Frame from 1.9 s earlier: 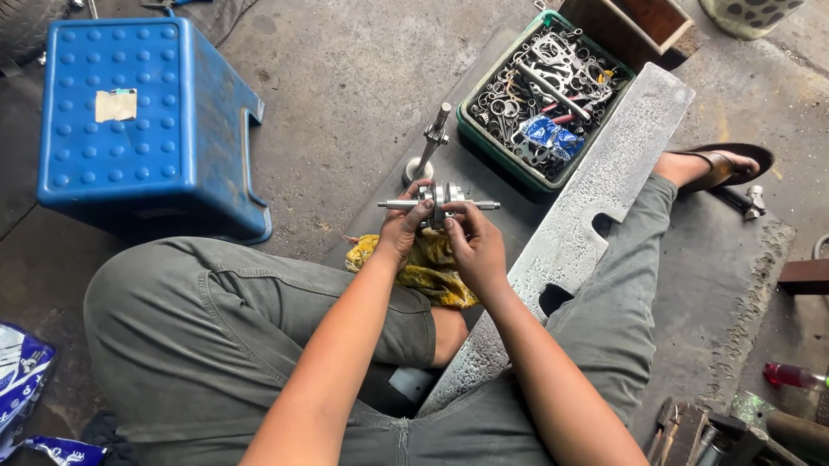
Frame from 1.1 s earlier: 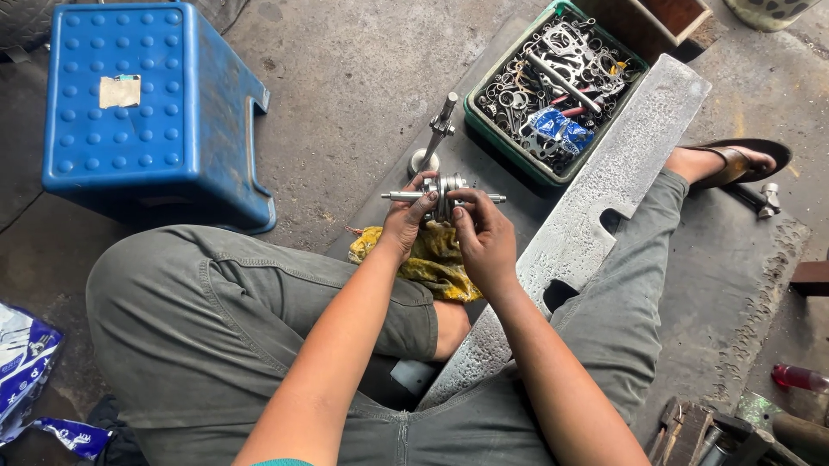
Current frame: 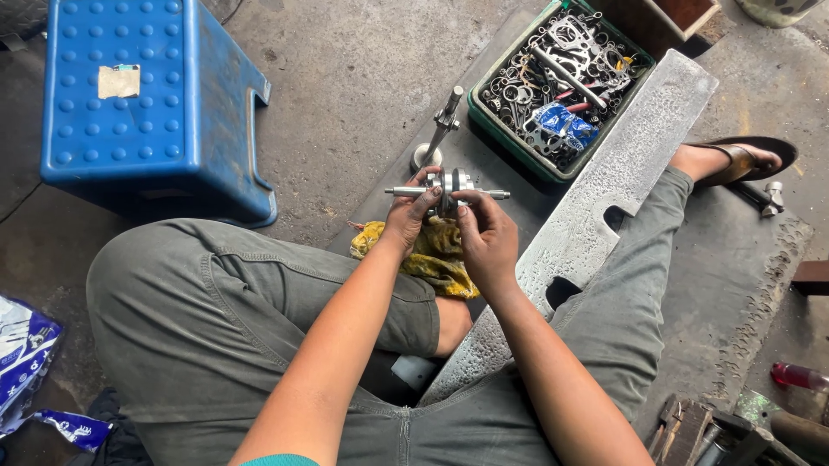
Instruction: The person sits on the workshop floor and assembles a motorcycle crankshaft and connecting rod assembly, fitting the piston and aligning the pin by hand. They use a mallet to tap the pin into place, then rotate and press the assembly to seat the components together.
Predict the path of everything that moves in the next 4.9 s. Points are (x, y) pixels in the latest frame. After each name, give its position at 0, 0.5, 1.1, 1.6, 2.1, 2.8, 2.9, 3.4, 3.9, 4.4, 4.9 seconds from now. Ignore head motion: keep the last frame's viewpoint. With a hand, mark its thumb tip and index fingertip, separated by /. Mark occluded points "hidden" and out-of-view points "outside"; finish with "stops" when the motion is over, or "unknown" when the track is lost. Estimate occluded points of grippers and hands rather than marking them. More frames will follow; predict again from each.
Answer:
steel crankshaft with connecting rod: (447, 193) (446, 194) (453, 193) (459, 186) (467, 178) (461, 210) (463, 210) (463, 218) stops
metal pointer gauge with round base: (435, 137) (435, 137) (435, 137) (435, 137) (435, 137) (435, 137) (435, 137) (456, 142) (404, 122) (419, 126) (419, 126)
stained yellow rag: (430, 259) (430, 259) (430, 259) (448, 254) (426, 253) stops
left hand: (441, 191)/(439, 171) (441, 191)/(440, 172) (445, 192)/(442, 172) (443, 241)/(413, 226) (373, 155)/(372, 116) (408, 207)/(426, 192) (400, 173)/(416, 164) (471, 131)/(476, 125) (411, 103)/(411, 98) (420, 225)/(433, 178) (451, 231)/(451, 199)
right hand: (462, 207)/(455, 197) (458, 208)/(453, 197) (497, 184)/(501, 179) (524, 188)/(500, 194) (533, 206)/(517, 207) (518, 207)/(507, 237) (519, 211)/(510, 244) (514, 227)/(508, 229) (526, 228)/(512, 223) (453, 242)/(457, 239) (456, 245)/(461, 240)

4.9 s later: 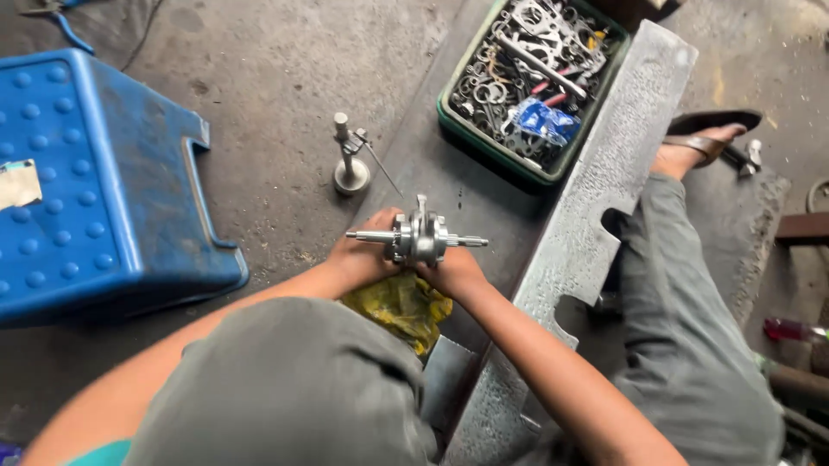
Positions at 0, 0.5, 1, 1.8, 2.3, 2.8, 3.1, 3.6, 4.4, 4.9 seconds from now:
steel crankshaft with connecting rod: (420, 239) (411, 218) (415, 240) (404, 248) (408, 245) (413, 248) (416, 247) (412, 238) stops
metal pointer gauge with round base: (348, 158) (348, 158) (348, 158) (317, 165) (313, 165) (317, 170) (321, 151) stops
left hand: (406, 256)/(401, 220) (394, 273)/(395, 242) (332, 231)/(339, 218) (329, 208)/(327, 172) (329, 205)/(325, 158) (323, 206)/(326, 159) (329, 207)/(338, 195) (357, 213)/(367, 218) (339, 200)/(353, 206) (341, 208)/(337, 236)
right hand: (417, 262)/(422, 254) (481, 230)/(470, 222) (482, 235)/(465, 255) (459, 261)/(455, 256) (461, 257)/(458, 252) (470, 255)/(465, 252) (483, 245)/(470, 268) (472, 246)/(465, 244) (477, 236)/(461, 253) (473, 248)/(468, 247)

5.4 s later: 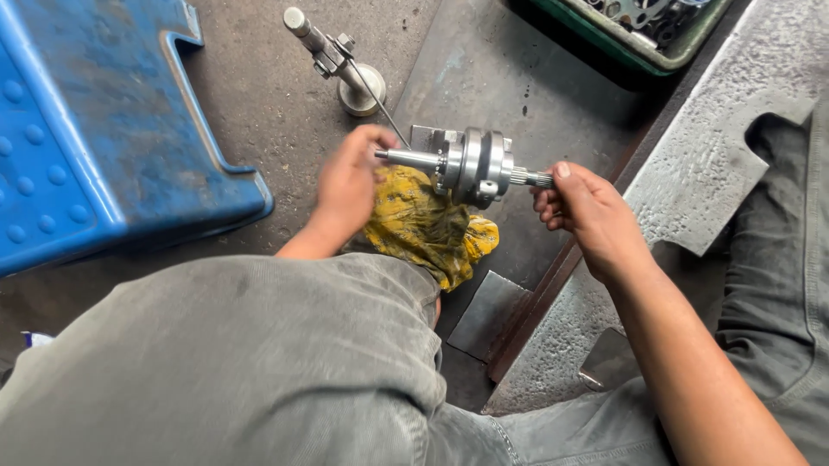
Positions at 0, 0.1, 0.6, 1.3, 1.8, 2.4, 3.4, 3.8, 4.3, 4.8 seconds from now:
steel crankshaft with connecting rod: (474, 168) (470, 166) (472, 161) (476, 156) (477, 157) (475, 155) (475, 152) (472, 152) (468, 155) (548, 215)
steel V-block stand: (439, 137) (448, 139) (461, 129) hidden hidden hidden hidden hidden hidden (501, 137)
left hand: (390, 160)/(394, 142) (428, 193)/(426, 121) (446, 185)/(451, 116) (443, 181)/(453, 123) (448, 188)/(457, 130) (446, 184)/(456, 126) (443, 181)/(452, 124) (441, 180)/(450, 122) (435, 174)/(445, 124) (413, 178)/(412, 203)
right hand: (557, 171)/(539, 192) (551, 165)/(537, 193) (572, 157)/(546, 193) (549, 180)/(549, 165) (556, 178)/(552, 172) (558, 164)/(548, 182) (543, 178)/(543, 160) (552, 159)/(538, 174) (538, 176)/(533, 164) (609, 191)/(536, 166)

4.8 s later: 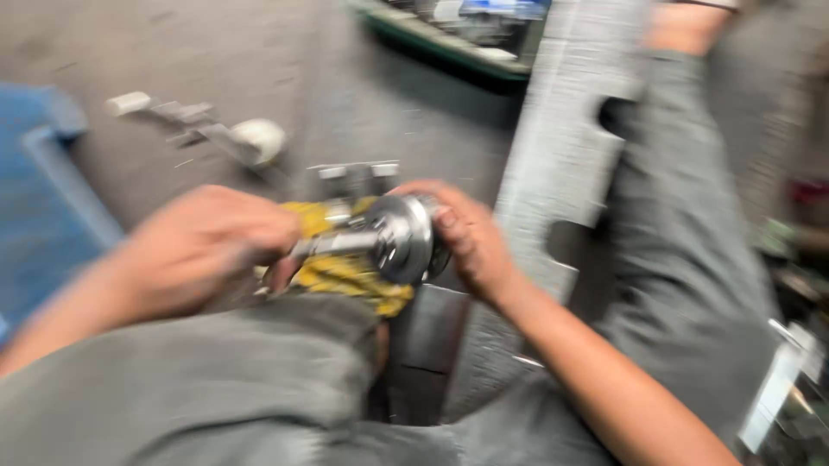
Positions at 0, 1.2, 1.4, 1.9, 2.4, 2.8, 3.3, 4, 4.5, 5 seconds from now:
steel crankshaft with connecting rod: (407, 239) (665, 319) (702, 308) (705, 250) (701, 238) (701, 234) (692, 232) (668, 265) (580, 143) (386, 123)
heavy metal-headed hammer: hidden (651, 313) (635, 319) outside (805, 411) (727, 314) (781, 352) hidden hidden hidden
left hand: (272, 241)/(292, 255) (635, 235)/(630, 303) (710, 252)/(699, 273) (685, 157)/(684, 238) (685, 147)/(679, 216) (694, 150)/(684, 204) (680, 145)/(673, 213) (635, 154)/(672, 296) (594, 175)/(579, 260) (315, 192)/(306, 143)
right hand: (441, 213)/(398, 197) (675, 313)/(684, 306) (662, 312)/(654, 314) (776, 366)/(807, 318) (729, 413)/(701, 366) (700, 359)/(668, 324) (747, 372)/(681, 333) (759, 260)/(765, 259) (696, 159)/(571, 80) (420, 103)/(433, 99)

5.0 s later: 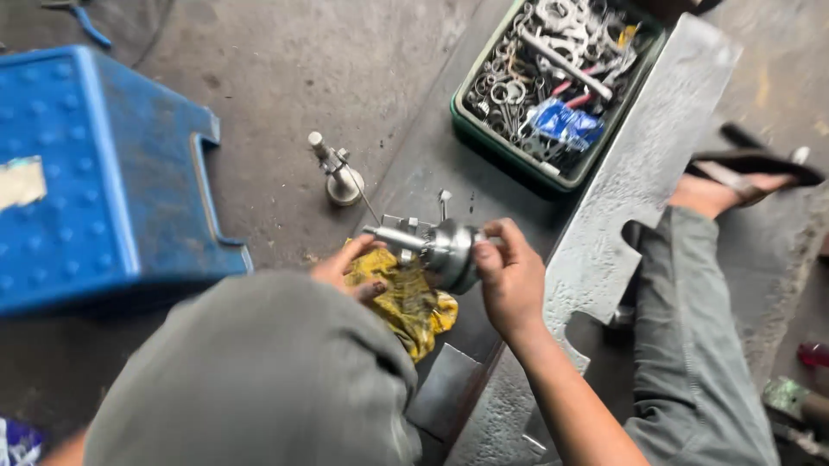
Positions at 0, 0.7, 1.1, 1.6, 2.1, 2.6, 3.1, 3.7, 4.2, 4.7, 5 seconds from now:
steel crankshaft with connecting rod: (448, 254) (408, 281) (407, 278) (407, 276) (407, 276) (403, 271) (399, 264) (412, 264) (402, 261) (397, 266) (401, 279)
left hand: (381, 291)/(380, 253) (389, 302)/(391, 262) (388, 299)/(390, 258) (388, 298)/(391, 257) (386, 295)/(389, 255) (384, 293)/(388, 254) (381, 290)/(385, 251) (392, 288)/(396, 251) (385, 287)/(387, 244) (383, 292)/(389, 242) (298, 276)/(309, 242)
right hand: (476, 247)/(482, 244) (464, 273)/(471, 308) (455, 291)/(456, 282) (394, 328)/(400, 311) (379, 309)/(383, 311) (401, 332)/(409, 313) (395, 308)/(391, 285) (410, 300)/(405, 283) (407, 277)/(402, 263) (404, 280)/(401, 264) (415, 272)/(411, 260)

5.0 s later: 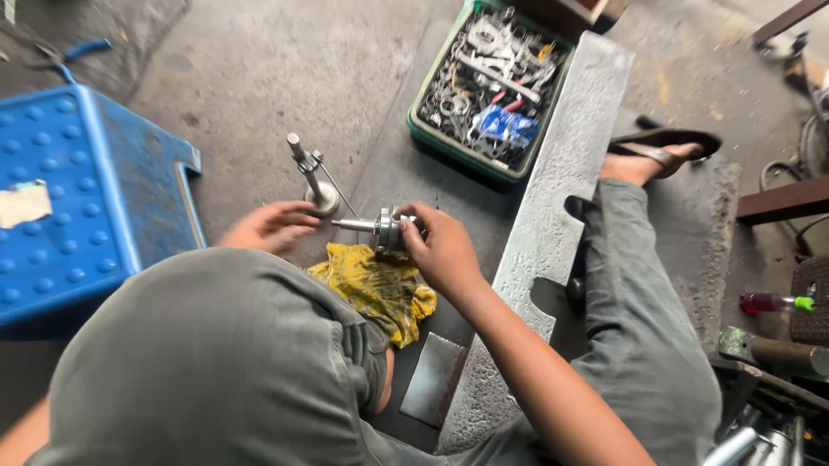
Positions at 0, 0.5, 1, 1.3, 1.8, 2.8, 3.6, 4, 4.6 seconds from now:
steel crankshaft with connecting rod: (392, 229) (398, 218) (382, 207) (389, 220) stops
left hand: (299, 233)/(308, 204) (286, 268)/(285, 247) (397, 234)/(369, 199) (406, 239)/(380, 193) (409, 238)/(383, 195) (412, 243)/(379, 195) (409, 242)/(381, 198) (407, 244)/(380, 199) (413, 244)/(375, 195)
right hand: (405, 222)/(401, 213) (399, 244)/(391, 234) (391, 224)/(386, 212) (398, 227)/(392, 215) (402, 217)/(395, 205) (393, 221)/(387, 211) (393, 222)/(387, 211) (392, 221)/(388, 212) (396, 203)/(387, 199)

